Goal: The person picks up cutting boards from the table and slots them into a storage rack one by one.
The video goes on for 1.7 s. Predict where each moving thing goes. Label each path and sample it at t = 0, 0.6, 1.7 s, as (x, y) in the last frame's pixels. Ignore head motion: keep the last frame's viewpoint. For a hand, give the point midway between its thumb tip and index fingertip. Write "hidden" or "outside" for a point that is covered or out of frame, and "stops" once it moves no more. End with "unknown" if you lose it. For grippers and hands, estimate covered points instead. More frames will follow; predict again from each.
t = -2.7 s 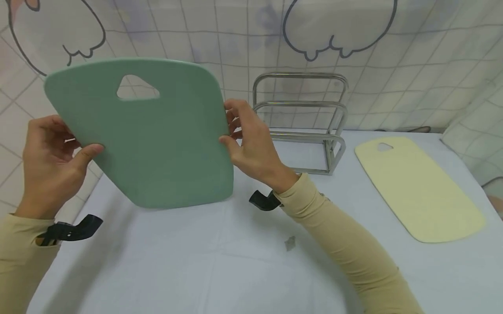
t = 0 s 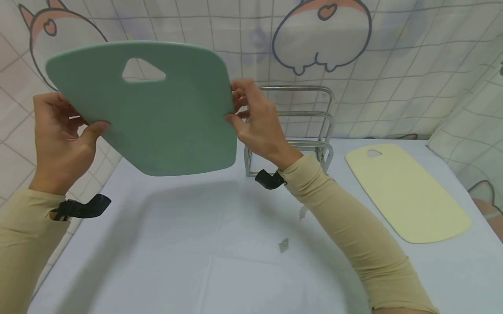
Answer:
green cutting board: (157, 111) (157, 103) (156, 86)
left hand: (101, 110) (101, 103) (99, 88)
right hand: (228, 105) (229, 97) (229, 82)

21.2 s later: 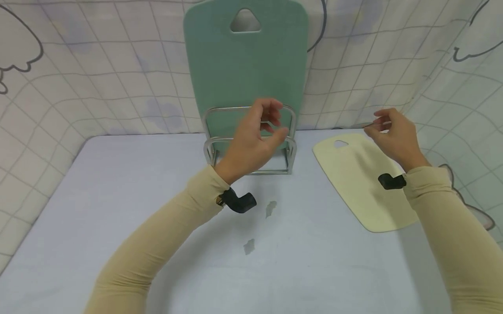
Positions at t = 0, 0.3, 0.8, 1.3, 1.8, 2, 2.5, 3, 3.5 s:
left hand: (283, 121) (291, 131) (299, 146) (304, 157) (310, 167) (312, 169) (315, 170) (312, 163) (310, 165)
right hand: (365, 123) (365, 126) (365, 132) (366, 138) (365, 145) (365, 148) (367, 153) stops

